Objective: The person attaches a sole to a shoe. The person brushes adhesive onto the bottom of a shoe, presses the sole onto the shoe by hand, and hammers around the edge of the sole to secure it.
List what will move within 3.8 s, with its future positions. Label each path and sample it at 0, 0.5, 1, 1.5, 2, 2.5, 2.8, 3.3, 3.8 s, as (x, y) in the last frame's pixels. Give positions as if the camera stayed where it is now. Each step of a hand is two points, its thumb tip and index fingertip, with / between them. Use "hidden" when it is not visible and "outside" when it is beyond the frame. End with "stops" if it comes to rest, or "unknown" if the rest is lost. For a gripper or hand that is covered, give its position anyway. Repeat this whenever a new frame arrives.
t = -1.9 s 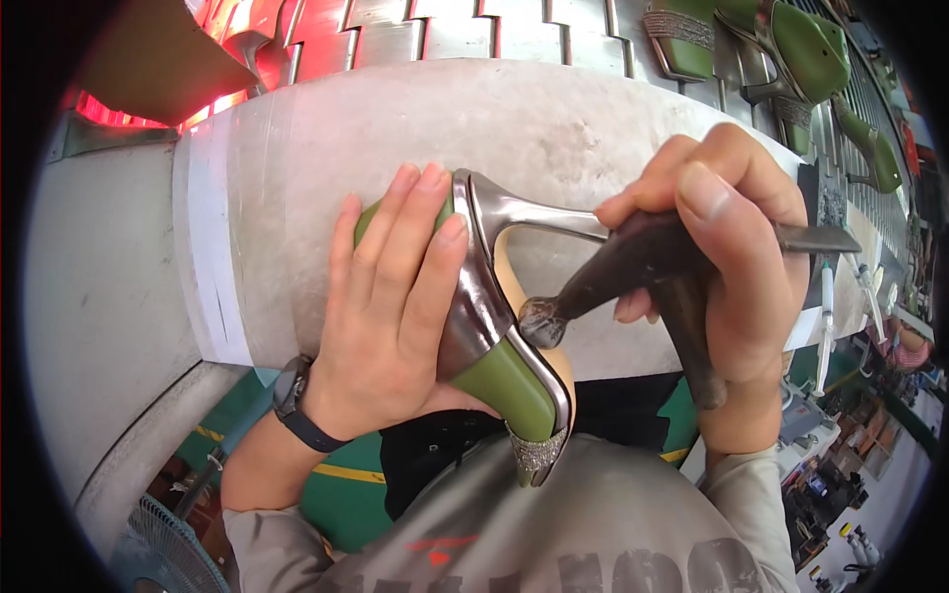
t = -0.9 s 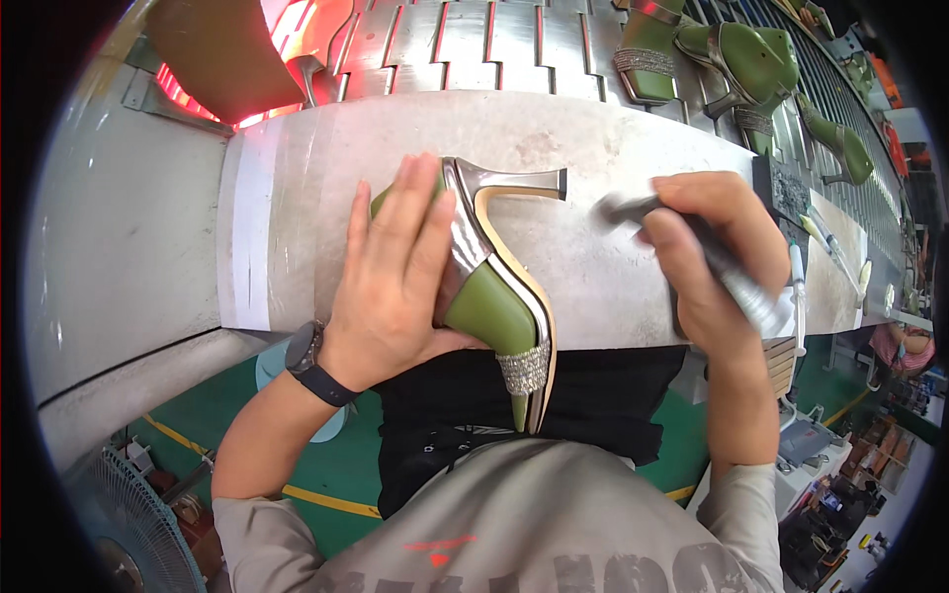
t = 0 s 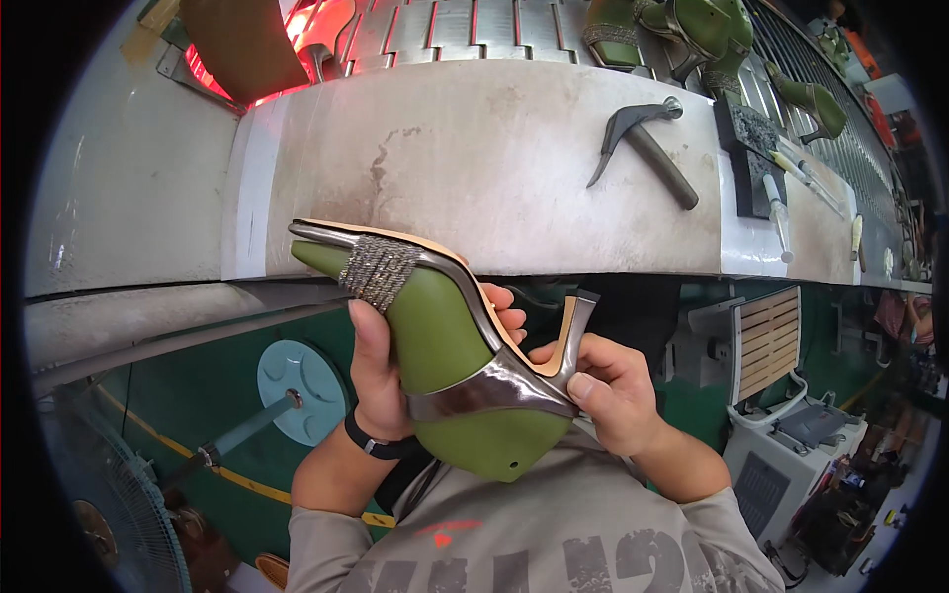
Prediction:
high-heeled sandal on green last: (452, 356) (462, 363) (570, 283) (565, 301) (565, 304) (566, 294) (598, 169) (615, 7) (621, 7)
tan sole with silver heel: (326, 33) (326, 33) (326, 33) (326, 33) (326, 33) (326, 33) (326, 33) outside outside
left hand: (323, 298)/(464, 253) (354, 290)/(488, 276) (486, 334)/(464, 268) (540, 366)/(497, 330) (541, 359)/(507, 330) (548, 351)/(517, 327) (514, 274)/(504, 244) (406, 55)/(368, 25) (531, 47)/(530, 8)
right hand: (565, 384)/(539, 351) (558, 474)/(567, 388) (659, 357)/(585, 277) (636, 371)/(580, 288) (643, 368)/(585, 289) (648, 360)/(589, 287) (690, 226)/(629, 166) (614, 15)/(646, 0) (560, 52)/(550, 34)

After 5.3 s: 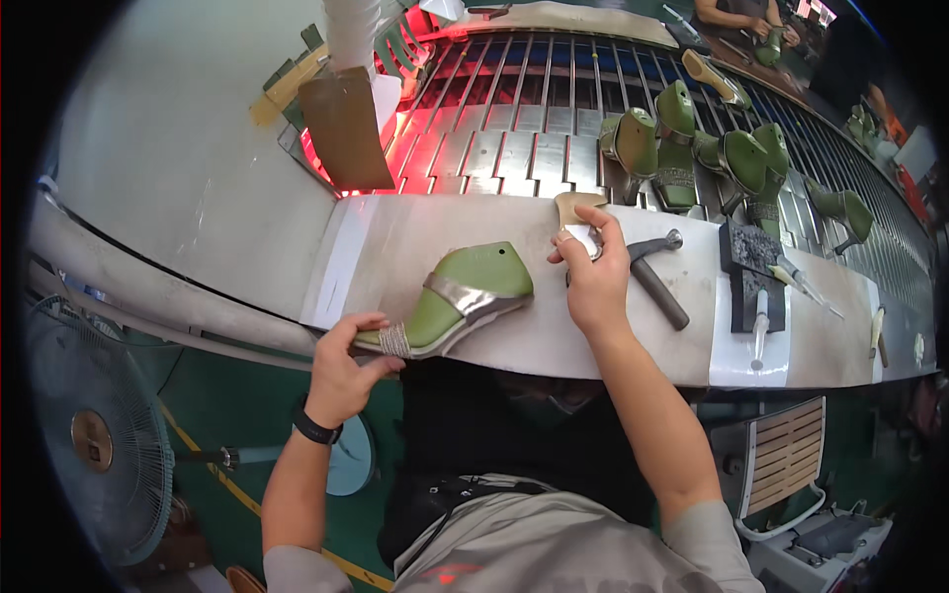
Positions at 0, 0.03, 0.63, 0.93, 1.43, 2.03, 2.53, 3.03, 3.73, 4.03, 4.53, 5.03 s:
sandal upper on green last: (452, 302) (452, 306) (450, 213) (471, 230) (476, 236) (483, 234) (484, 232) (487, 234) (480, 219) (482, 229) stops
tan sole with silver heel: (580, 222) (582, 226) (589, 229) (567, 230) (535, 241) (533, 238) (558, 249) (567, 251) stops
left hand: (395, 354)/(373, 305) (386, 352)/(365, 304) (419, 166)/(438, 156) (441, 179)/(472, 173) (448, 182)/(462, 174) (459, 179)/(466, 175) (468, 183)/(470, 173) (466, 184)/(469, 175) (456, 190)/(467, 176) stops
right hand: (564, 228)/(574, 211) (563, 230)/(576, 211) (595, 270)/(609, 228) (575, 311)/(571, 252) (582, 332)/(566, 294) (578, 257)/(576, 288) (583, 278)/(591, 301) (553, 301)/(571, 257) (466, 331)/(485, 262) (557, 269)/(584, 237) (487, 325)/(507, 266) (567, 275)/(592, 243)

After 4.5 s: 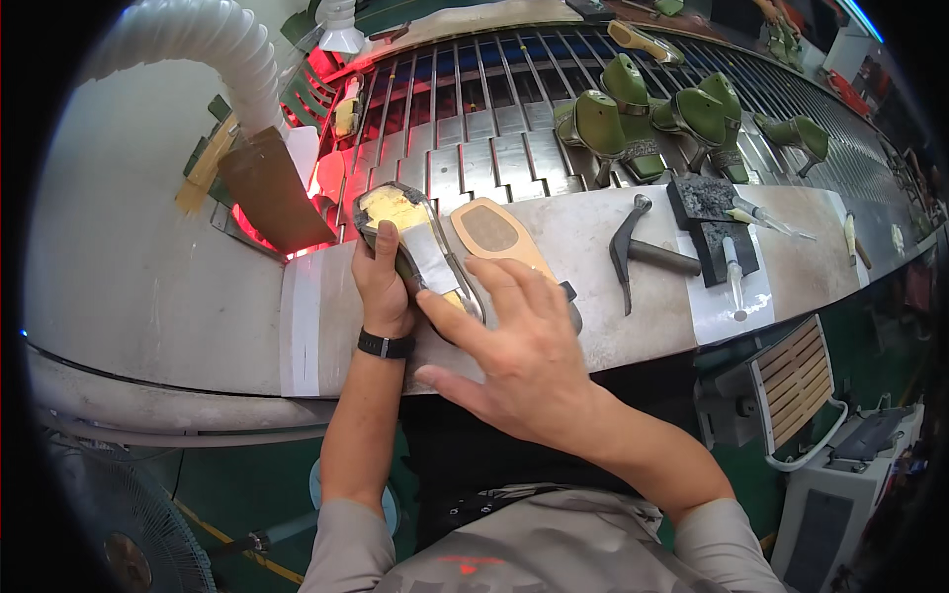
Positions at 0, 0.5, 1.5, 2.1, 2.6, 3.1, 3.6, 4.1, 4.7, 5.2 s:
sandal upper on green last: (418, 255) (422, 261) (391, 323) (335, 368) (376, 385) (388, 354) (408, 344) (379, 378) (369, 390) (362, 376)
tan sole with silver heel: (507, 249) (507, 249) (585, 385) (453, 407) (456, 403) (474, 341) (492, 319) (450, 437) (393, 455) (365, 429)
left hand: (382, 220)/(395, 207) (380, 225)/(388, 208) (364, 272)/(369, 216) (335, 408)/(394, 304) (392, 438)/(405, 320) (314, 266)/(411, 231) (354, 269)/(418, 207) (335, 399)/(372, 353) (329, 401)/(293, 382) (282, 359)/(274, 344)
right hand: (450, 356)/(451, 293) (514, 283)/(530, 243) (559, 402)/(541, 397) (456, 424)/(440, 439) (457, 426)/(443, 443) (473, 341)/(453, 371) (493, 306)/(462, 336) (460, 431)/(450, 454) (391, 476)/(415, 475) (394, 430)/(414, 430)

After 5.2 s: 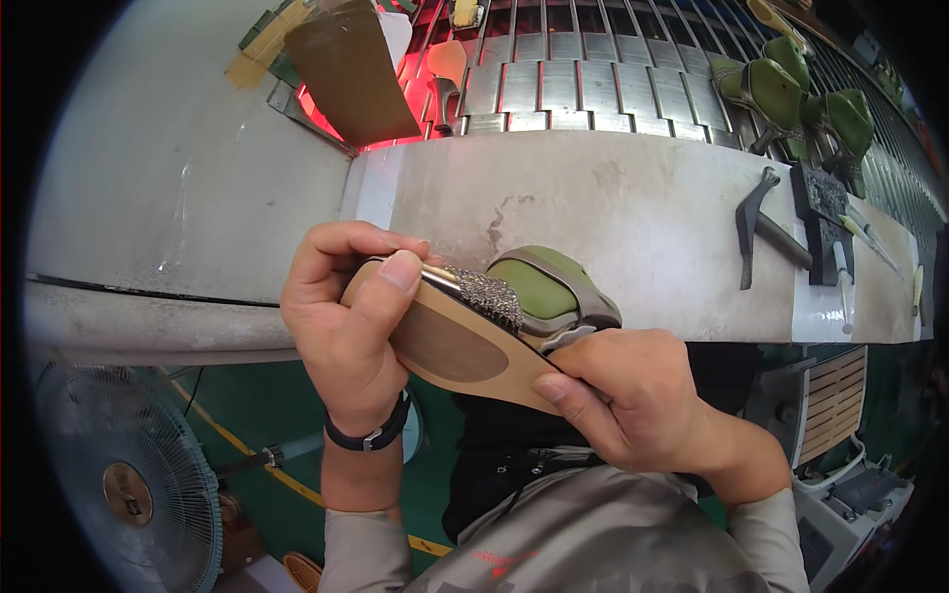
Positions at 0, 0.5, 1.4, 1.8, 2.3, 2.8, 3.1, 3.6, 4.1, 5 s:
sandal upper on green last: (519, 296) (547, 289) (598, 312) (586, 309) (586, 307) (599, 277) (610, 286) (610, 298) (616, 295) (626, 296)
tan sole with silver heel: (482, 363) (498, 355) (628, 327) (619, 330) (609, 329) (636, 268) (644, 273) (648, 274) (652, 266) (660, 272)
left hand: (399, 258)/(385, 235) (407, 262)/(387, 236) (589, 166)/(631, 213) (504, 178)/(635, 219) (518, 197)/(632, 220) (609, 120)/(641, 162) (649, 158)/(646, 175) (641, 146)/(655, 164) (635, 148)/(654, 165) (647, 150)/(663, 168)
right hand: (540, 373)/(564, 375) (557, 355)/(577, 346) (662, 353)/(691, 261) (649, 332)/(649, 297) (640, 329)/(630, 282) (648, 213)/(655, 189) (646, 222)/(667, 205) (637, 272)/(677, 288) (637, 270)/(668, 272) (648, 245)/(648, 228)

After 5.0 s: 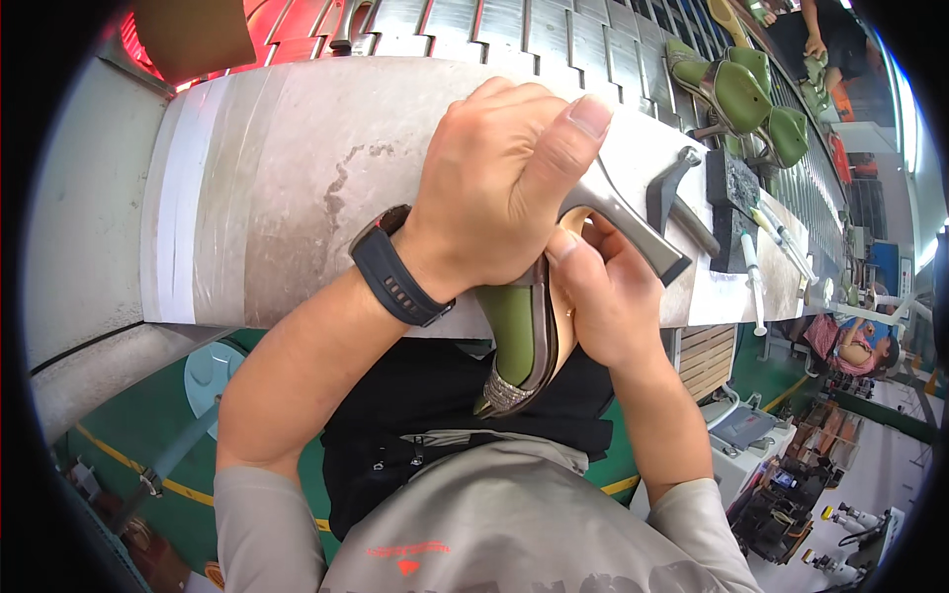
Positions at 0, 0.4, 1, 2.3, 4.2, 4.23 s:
sandal upper on green last: (515, 304) (512, 299) (475, 226) (498, 201) (523, 191) (523, 192)
tan sole with silver heel: (564, 274) (565, 271) (502, 287) (507, 254) (526, 254) (529, 250)
left hand: (591, 113)/(585, 134) (596, 119)/(579, 130) (444, 327)/(422, 252) (462, 294)/(493, 194) (508, 249)/(520, 146) (506, 252)/(518, 149)
right hand: (547, 234)/(544, 205) (549, 308)/(552, 215) (527, 289)/(539, 192) (514, 235)/(544, 151) (554, 217)/(566, 114) (557, 211)/(570, 110)

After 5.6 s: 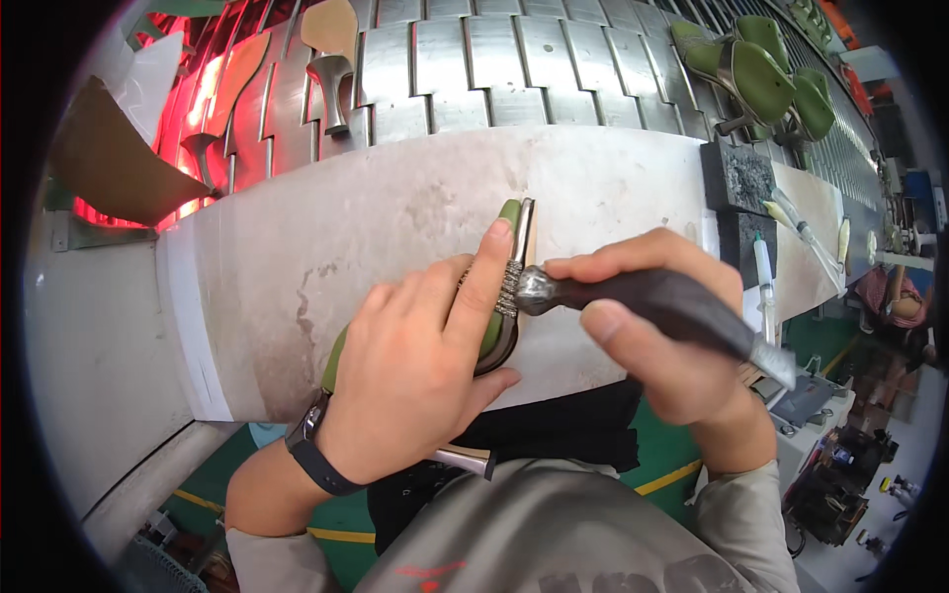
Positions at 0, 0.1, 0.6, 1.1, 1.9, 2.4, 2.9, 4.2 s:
cobbler's hammer: (667, 308) (668, 284) (647, 333) (510, 489) (494, 488) (531, 453) (498, 481) (660, 352)
sandal upper on green last: (477, 326) (476, 318) (466, 322) (476, 333) (452, 333) (424, 336) (431, 323) (430, 328)
tan sole with silver heel: (509, 356) (507, 358) (503, 355) (495, 358) (439, 415) (444, 383) (434, 400) (461, 369)
left hand: (494, 369)/(504, 216) (491, 375)/(506, 221) (482, 377)/(494, 224) (482, 364)/(483, 222) (454, 365)/(436, 282) (412, 335)/(400, 278) (421, 335)/(406, 278) (454, 311)/(427, 238)
right hand: (581, 324)/(578, 280) (589, 295)/(582, 254) (567, 340)/(563, 295) (477, 436)/(484, 411) (462, 464)/(456, 434) (487, 430)/(489, 404) (477, 422)/(458, 402) (609, 333)/(618, 283)

